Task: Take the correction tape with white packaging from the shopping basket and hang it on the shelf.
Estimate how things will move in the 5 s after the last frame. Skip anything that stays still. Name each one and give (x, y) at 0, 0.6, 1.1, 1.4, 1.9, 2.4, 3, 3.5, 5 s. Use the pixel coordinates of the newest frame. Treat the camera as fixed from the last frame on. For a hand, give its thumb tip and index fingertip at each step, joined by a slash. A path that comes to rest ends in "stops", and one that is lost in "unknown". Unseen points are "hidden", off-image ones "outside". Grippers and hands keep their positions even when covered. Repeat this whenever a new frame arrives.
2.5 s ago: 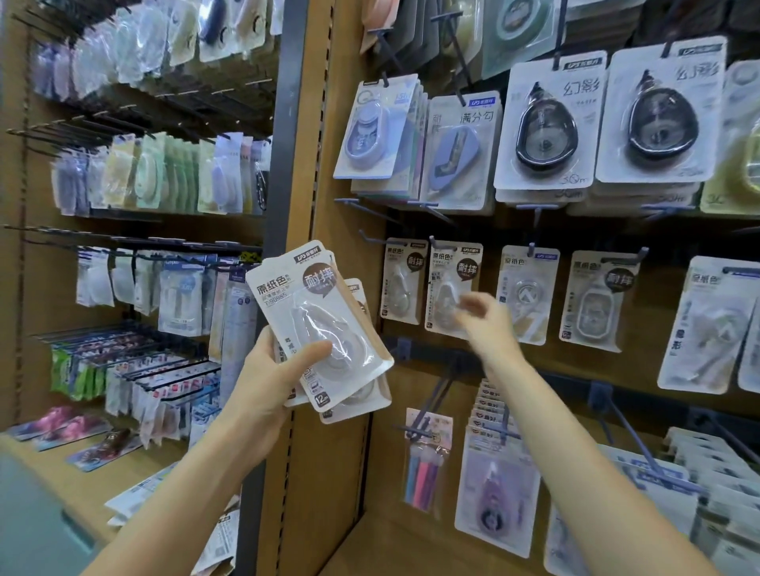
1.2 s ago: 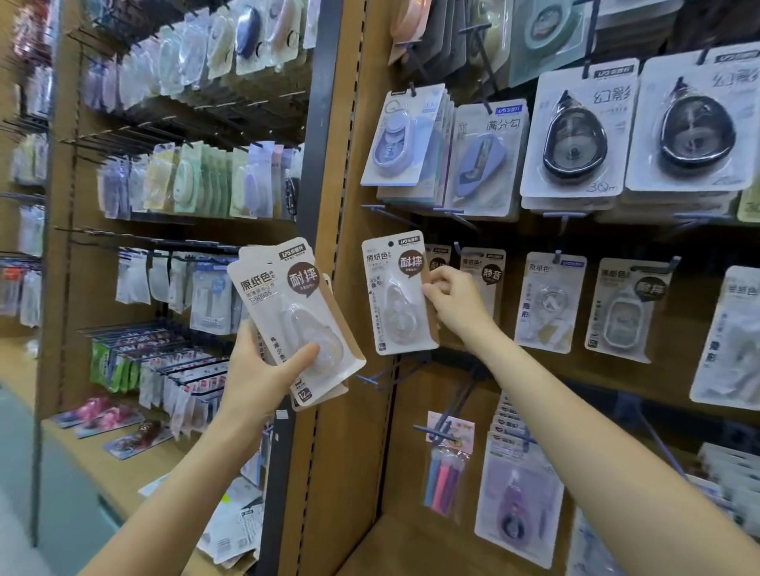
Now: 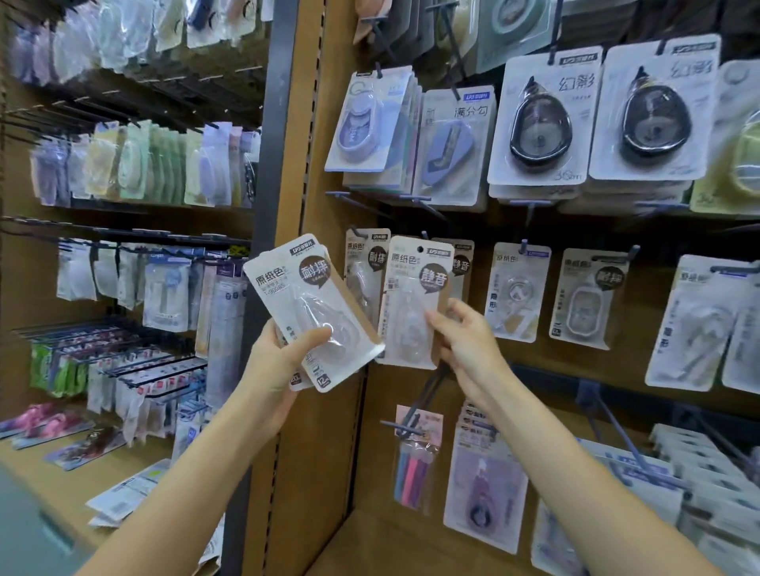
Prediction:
white correction tape pack with brown badge: (316, 314) (330, 315) (310, 325) (328, 325) (339, 324) (363, 272) (348, 277) (356, 273) hidden
white correction tape pack with brown badge: (414, 302) (434, 285) (440, 287) (447, 279) (441, 283) stops
white correction tape pack with brown badge: (293, 362) hidden hidden hidden (302, 334) (264, 309) (269, 309) (274, 309) (353, 273)
left hand: (336, 331)/(319, 303) (341, 336)/(325, 310) (318, 345)/(303, 322) (337, 353)/(304, 306) (314, 330)/(316, 307) (246, 324)/(244, 305) (252, 320)/(251, 301) (258, 322)/(256, 304) (342, 331)/(335, 286)
right hand: (427, 311)/(418, 302) (447, 286)/(445, 281) (453, 289)/(449, 292) (442, 276)/(468, 255) (353, 350)/(371, 300) (370, 304)/(385, 243) (350, 312)/(362, 253) (352, 303)/(381, 249) (354, 288)/(373, 237)

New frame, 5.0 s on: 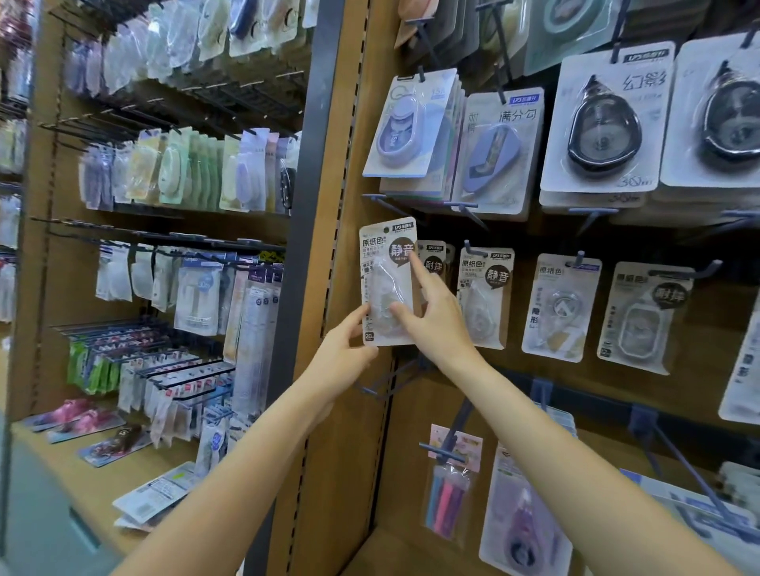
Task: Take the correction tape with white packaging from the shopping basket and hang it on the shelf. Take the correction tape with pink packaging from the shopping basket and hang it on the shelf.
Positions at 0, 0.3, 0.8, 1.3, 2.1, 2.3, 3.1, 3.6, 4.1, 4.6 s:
white correction tape pack with brown badge: (389, 283) (406, 288) hidden hidden hidden hidden hidden hidden (422, 280) (422, 280)
white correction tape pack with blue label: hidden hidden hidden hidden outside outside outside outside (316, 499) (400, 392)
white correction tape pack with brown badge: hidden hidden hidden hidden hidden outside outside outside (191, 570) (329, 450)
white correction tape pack with brown badge: hidden hidden hidden hidden hidden hidden outside outside (146, 551) (274, 407)
left hand: (377, 343)/(369, 295) (360, 346)/(367, 312) outside outside outside outside outside outside outside/(164, 547) (320, 430)/(299, 401)
right hand: (390, 298)/(411, 245) (409, 289)/(433, 263) outside/(237, 549) outside outside outside outside outside (335, 469)/(336, 429) (418, 392)/(466, 356)

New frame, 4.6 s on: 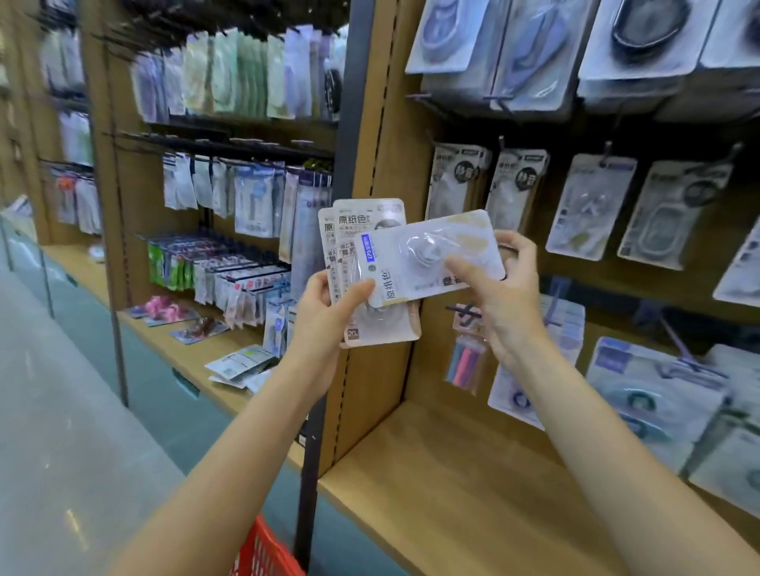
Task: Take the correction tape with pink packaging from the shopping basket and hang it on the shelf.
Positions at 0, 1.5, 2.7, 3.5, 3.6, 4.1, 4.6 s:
white correction tape pack with blue label: (432, 257) (595, 218) (593, 207) stops
white correction tape pack with brown badge: (378, 297) (468, 233) (475, 234) (531, 203) (525, 190) (434, 182) (445, 191)
white correction tape pack with brown badge: (336, 267) (440, 214) (441, 218) (394, 213) (393, 211) (366, 203) (368, 206)
left hand: (371, 283)/(354, 267) (454, 238)/(445, 223) (459, 233)/(449, 220) (368, 213)/(388, 212) (368, 212)/(386, 208) (343, 203)/(362, 203) (346, 206)/(363, 204)
right hand: (446, 257)/(489, 233) (583, 237)/(639, 169) (471, 259)/(480, 231) (532, 223)/(565, 166) (526, 215)/(561, 150) (440, 201)/(455, 144) (444, 203)/(470, 186)

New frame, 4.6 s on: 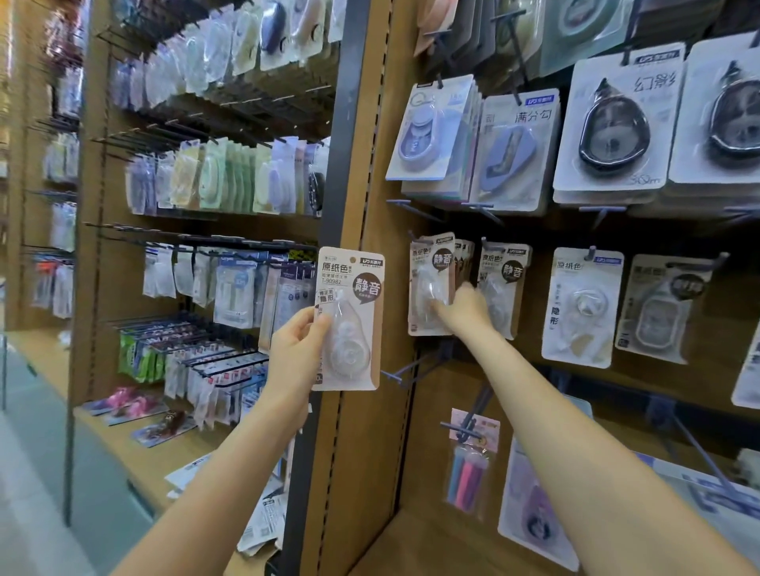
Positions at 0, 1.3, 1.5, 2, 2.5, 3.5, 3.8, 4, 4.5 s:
white correction tape pack with brown badge: (349, 319) (421, 298) stops
white correction tape pack with brown badge: hidden hidden hidden hidden outside outside outside outside (348, 509)
white correction tape pack with brown badge: hidden hidden hidden hidden outside outside outside outside (403, 534)
left hand: (326, 312)/(344, 310) (298, 411)/(318, 390) outside outside outside outside outside outside outside/(353, 536)
right hand: (431, 298)/(455, 279) (426, 347)/(413, 332) outside outside outside outside outside outside (368, 475)/(361, 476)

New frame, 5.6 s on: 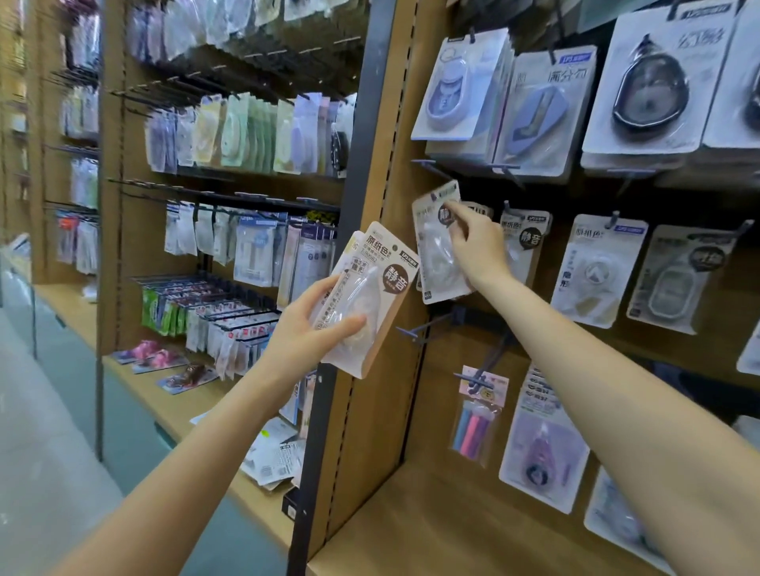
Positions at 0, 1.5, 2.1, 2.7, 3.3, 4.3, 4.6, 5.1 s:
white correction tape pack with brown badge: (372, 299) (434, 240) (430, 241) (437, 248) stops
white correction tape pack with blue label: (342, 279) (355, 299) (353, 326) (352, 344) (406, 298) (598, 281) (600, 274) hidden
left hand: (364, 312)/(349, 270) (343, 320)/(342, 267) (311, 302)/(307, 271) (313, 310)/(315, 280) (357, 300)/(345, 269) (562, 323)/(570, 265) (534, 326)/(545, 293) outside/(259, 553)
right hand: (459, 221)/(451, 196) (444, 258)/(456, 214) (433, 256)/(445, 215) (442, 263)/(448, 220) (456, 309)/(445, 312) (622, 235)/(618, 211) (616, 246)/(611, 217) (336, 573)/(328, 538)

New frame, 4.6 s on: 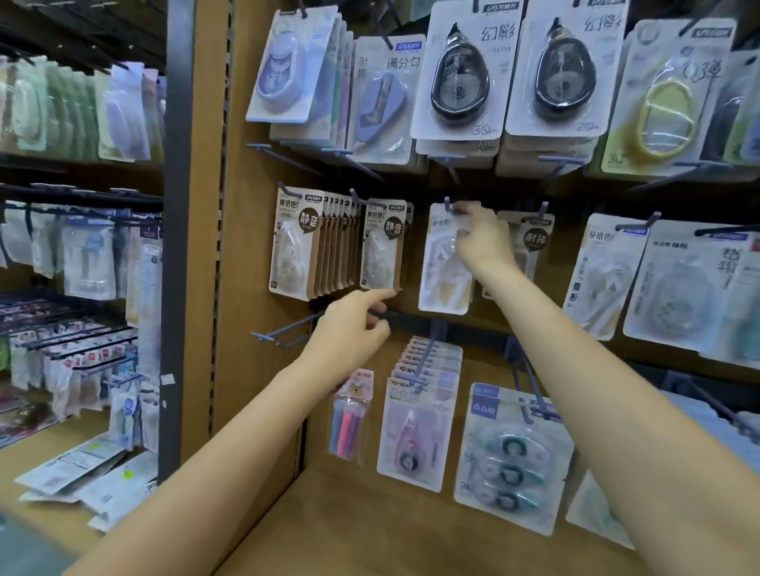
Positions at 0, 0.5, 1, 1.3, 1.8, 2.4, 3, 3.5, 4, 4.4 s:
pink correction tape pack: hidden outside outside outside outside outside outside outside (545, 407) outside
pink correction tape pack: hidden hidden hidden outside outside outside outside outside (642, 486) outside
left hand: (387, 316)/(397, 281) outside outside outside outside outside outside outside (617, 470)/(595, 465) outside
right hand: (459, 231)/(455, 204) outside outside outside outside outside outside outside (748, 571)/outside outside

